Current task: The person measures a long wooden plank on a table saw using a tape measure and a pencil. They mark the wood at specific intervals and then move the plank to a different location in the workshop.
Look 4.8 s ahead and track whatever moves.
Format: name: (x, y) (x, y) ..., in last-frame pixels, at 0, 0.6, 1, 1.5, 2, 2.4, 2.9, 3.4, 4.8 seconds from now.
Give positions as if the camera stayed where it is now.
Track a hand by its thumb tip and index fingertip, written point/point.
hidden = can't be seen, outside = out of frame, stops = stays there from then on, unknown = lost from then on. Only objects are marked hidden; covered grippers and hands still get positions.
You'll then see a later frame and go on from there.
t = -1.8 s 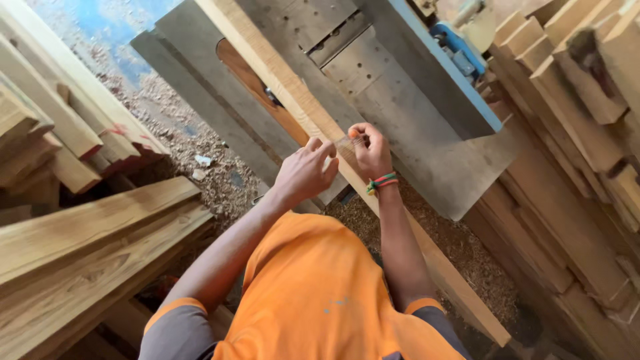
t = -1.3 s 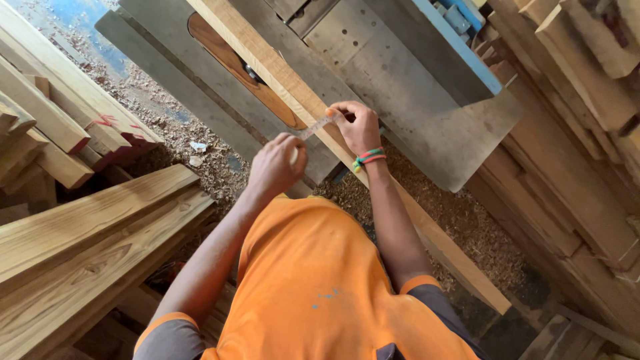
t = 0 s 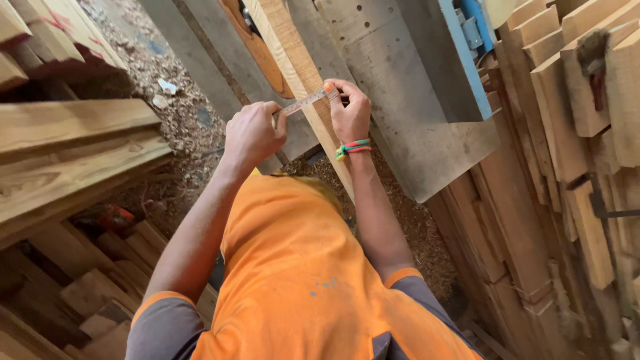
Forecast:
small tape measure: (284, 114) (277, 118) (270, 122) (300, 105) (313, 107) (315, 96) (319, 106) (315, 104) (318, 99)
left hand: (283, 115)/(276, 120) (276, 119)/(265, 126) (263, 123)/(264, 121) (294, 108)/(297, 106) (302, 109)/(298, 114) (303, 97)/(300, 105) stops
right hand: (326, 85)/(328, 83) (330, 85)/(333, 87) (332, 81)/(334, 84) (328, 92)/(330, 91) (367, 77)/(358, 83) (344, 86)/(345, 83) (362, 90)/(363, 91) (340, 97)/(347, 89) (338, 94)/(346, 86)

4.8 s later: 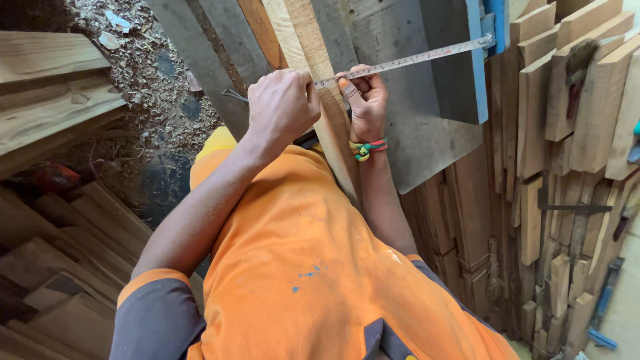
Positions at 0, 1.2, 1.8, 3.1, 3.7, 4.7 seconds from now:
small tape measure: (322, 85) (318, 83) (318, 92) (320, 91) (313, 97) (311, 98)
left hand: (312, 87)/(303, 95) (308, 93)/(297, 98) (318, 104)/(303, 95) (326, 107)/(311, 92) stops
right hand: (342, 81)/(352, 72) (335, 76)/(342, 71) (337, 86)/(340, 81) (341, 82)/(346, 80) stops

